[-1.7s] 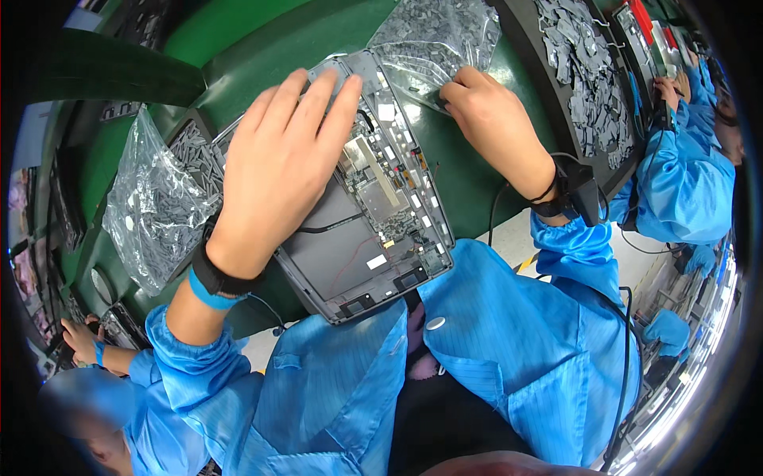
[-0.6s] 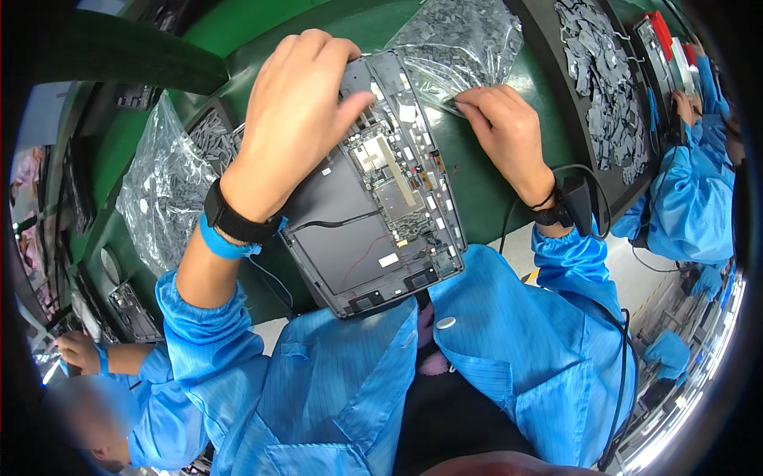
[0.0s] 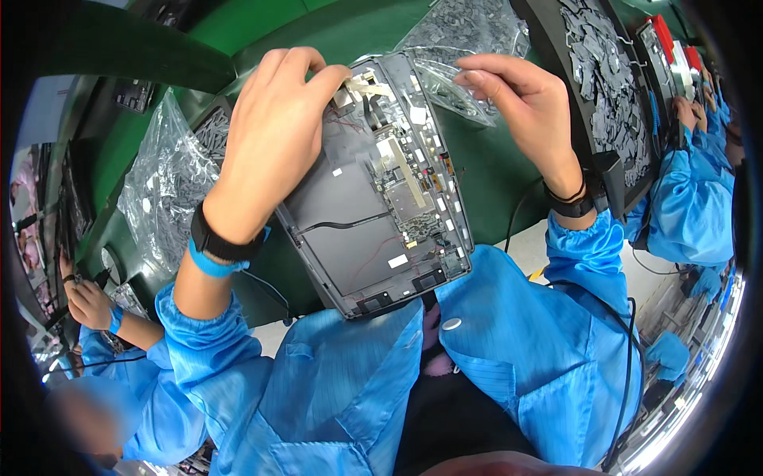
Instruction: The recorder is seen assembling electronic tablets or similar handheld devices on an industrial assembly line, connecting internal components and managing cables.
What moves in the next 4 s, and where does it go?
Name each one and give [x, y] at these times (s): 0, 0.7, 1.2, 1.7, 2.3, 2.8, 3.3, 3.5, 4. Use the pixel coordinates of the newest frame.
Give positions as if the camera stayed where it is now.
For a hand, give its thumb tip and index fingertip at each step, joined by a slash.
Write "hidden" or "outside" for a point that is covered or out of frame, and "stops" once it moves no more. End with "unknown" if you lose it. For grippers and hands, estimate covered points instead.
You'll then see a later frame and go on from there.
gray plastic cover plate: [364, 117] [357, 158] stops
small gray plastic strip: hidden hidden hidden [237, 171] [303, 166] [319, 158] [313, 153] [309, 152] [298, 132]
left hand: [323, 100]/[345, 81] [229, 137]/[231, 120] [237, 188]/[230, 172] [232, 180]/[226, 173] [296, 174]/[291, 168] [312, 167]/[308, 159] [304, 165]/[304, 150] [300, 164]/[303, 149] [287, 148]/[276, 105]
right hand: [469, 78]/[461, 63] [384, 70]/[385, 55] [396, 69]/[388, 53] [398, 68]/[395, 63] [393, 60]/[396, 48] [400, 62]/[392, 54] [391, 67]/[381, 51] [392, 72]/[379, 55] [398, 70]/[391, 49]

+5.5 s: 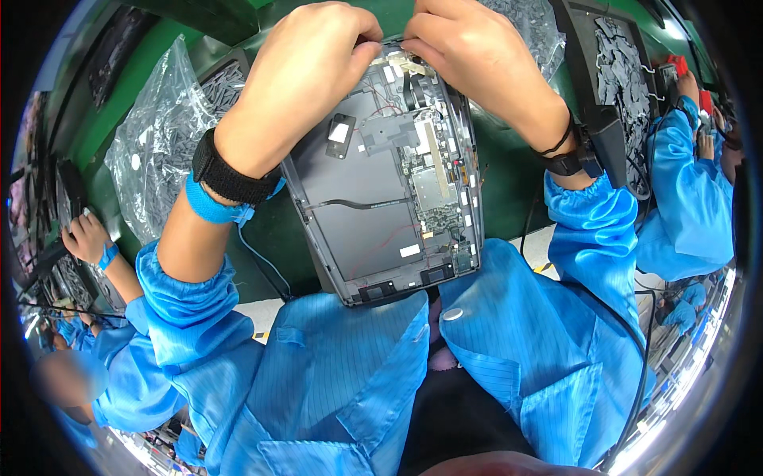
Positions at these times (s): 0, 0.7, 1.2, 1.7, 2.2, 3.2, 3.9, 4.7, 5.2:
open tablet chassis with loose speaker: [381, 175] [382, 174] [384, 175] [389, 175] [389, 175] [386, 170] [390, 175] [375, 167] [377, 121]
gray plastic cover plate: [389, 132] [389, 132] [389, 132] [387, 110] [417, 69] [401, 53] [408, 55] stops
left hand: [372, 44]/[369, 30] [370, 48]/[358, 46] [368, 50]/[357, 48] [366, 158]/[384, 115] [365, 73]/[384, 44] [369, 46]/[375, 40] [366, 53]/[387, 36] [309, 209]/[291, 163] [285, 169]/[283, 127]
right hand: [416, 44]/[424, 42] [412, 44]/[417, 40] [410, 46]/[413, 38] [460, 74]/[456, 60] [445, 113]/[443, 91] [430, 98]/[417, 71] [429, 105]/[420, 76] [466, 188]/[474, 144] [482, 164]/[490, 91]

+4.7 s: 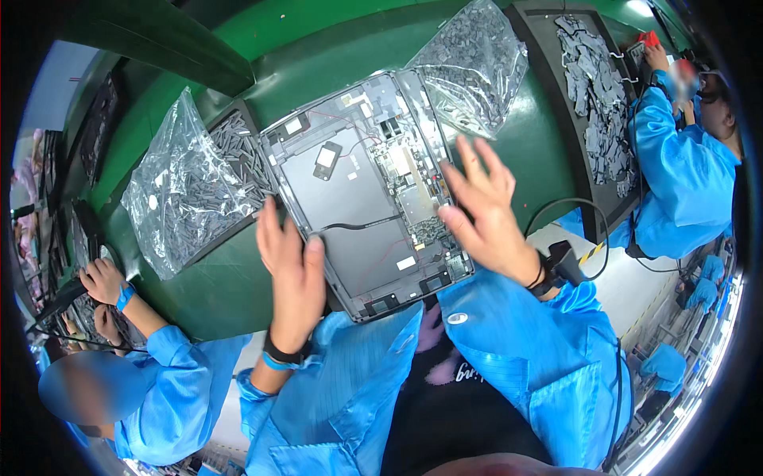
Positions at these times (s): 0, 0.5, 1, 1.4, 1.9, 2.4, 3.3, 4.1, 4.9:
open tablet chassis with loose speaker: [364, 196] [352, 156] outside outside stops
left hand: [310, 238]/[291, 199] [285, 203]/[281, 169] [310, 169]/[304, 140] [302, 171]/[300, 147] [341, 181]/[344, 168] [376, 162]/[383, 136] [397, 125]/[412, 92] [408, 112]/[419, 106] [393, 101]/[407, 88]
right hand: [446, 205]/[449, 163] [451, 179]/[452, 114] outside outside [477, 56]/[472, 46] [478, 108]/[474, 103] [469, 27]/[467, 18] outside [421, 31]/[414, 21]

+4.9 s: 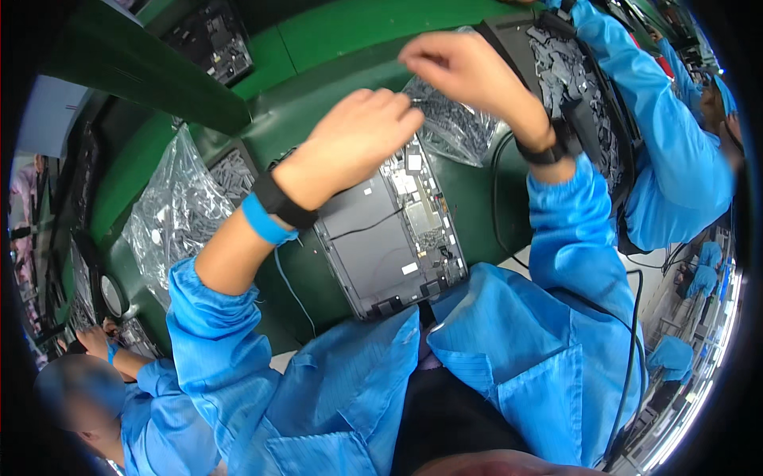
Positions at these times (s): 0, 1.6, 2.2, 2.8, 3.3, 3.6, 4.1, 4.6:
left hand: [390, 135]/[404, 122] [333, 137]/[336, 128] [363, 119]/[367, 107] stops
right hand: [417, 64]/[410, 54] [433, 120]/[428, 113] [397, 150]/[396, 126] [393, 159]/[388, 117] [383, 97]/[394, 99] [380, 103]/[391, 104] [386, 111]/[392, 104] [395, 120]/[392, 111]

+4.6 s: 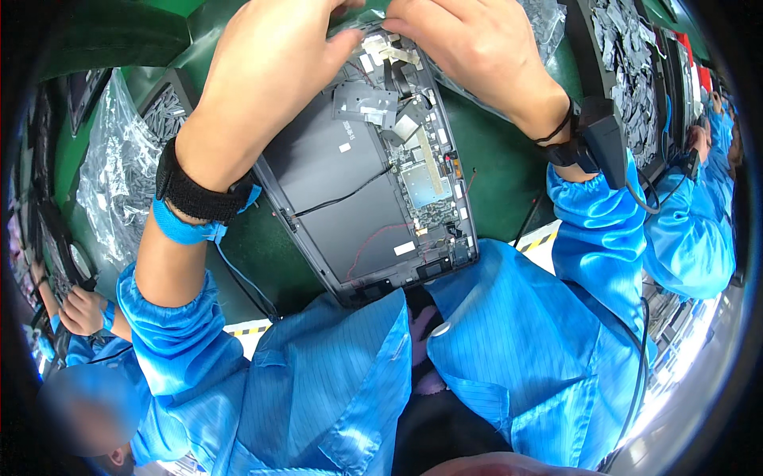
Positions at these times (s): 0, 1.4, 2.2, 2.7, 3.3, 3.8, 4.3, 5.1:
gray plastic cover plate: [364, 105] [364, 105] [380, 96] [395, 89] [386, 43] stops
left hand: [360, 32]/[355, 12] [363, 27]/[355, 26] [346, 108]/[357, 84] [360, 99]/[383, 57] [351, 38]/[358, 25] [349, 40]/[357, 26] [347, 40]/[348, 37] [340, 56]/[360, 30]
right hand: [408, 34]/[406, 19] [431, 20]/[446, 24] [432, 102]/[405, 85] [425, 107]/[414, 84] [423, 82]/[402, 60] [426, 86]/[405, 58] [419, 90]/[412, 65] [421, 104]/[410, 85]

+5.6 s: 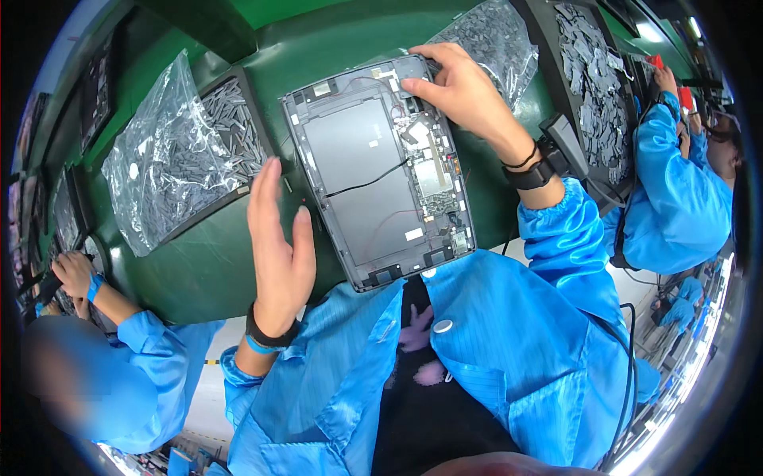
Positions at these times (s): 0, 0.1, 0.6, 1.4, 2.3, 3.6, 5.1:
open tablet chassis with black cable: [379, 170] [383, 170] [386, 175] outside outside hidden hidden
open tablet chassis with white labels: hidden hidden hidden outside outside [419, 118] [393, 190]
left hand: [298, 211]/[278, 163] [309, 221]/[283, 173] [330, 197]/[323, 158] [300, 166]/[306, 144] [342, 175]/[364, 119] [301, 85]/[309, 63] [418, 191]/[434, 148]
right hand: [410, 82]/[420, 47] [409, 83]/[420, 49] [452, 113]/[452, 81] outside outside [584, 107]/[558, 78] [446, 77]/[448, 75]

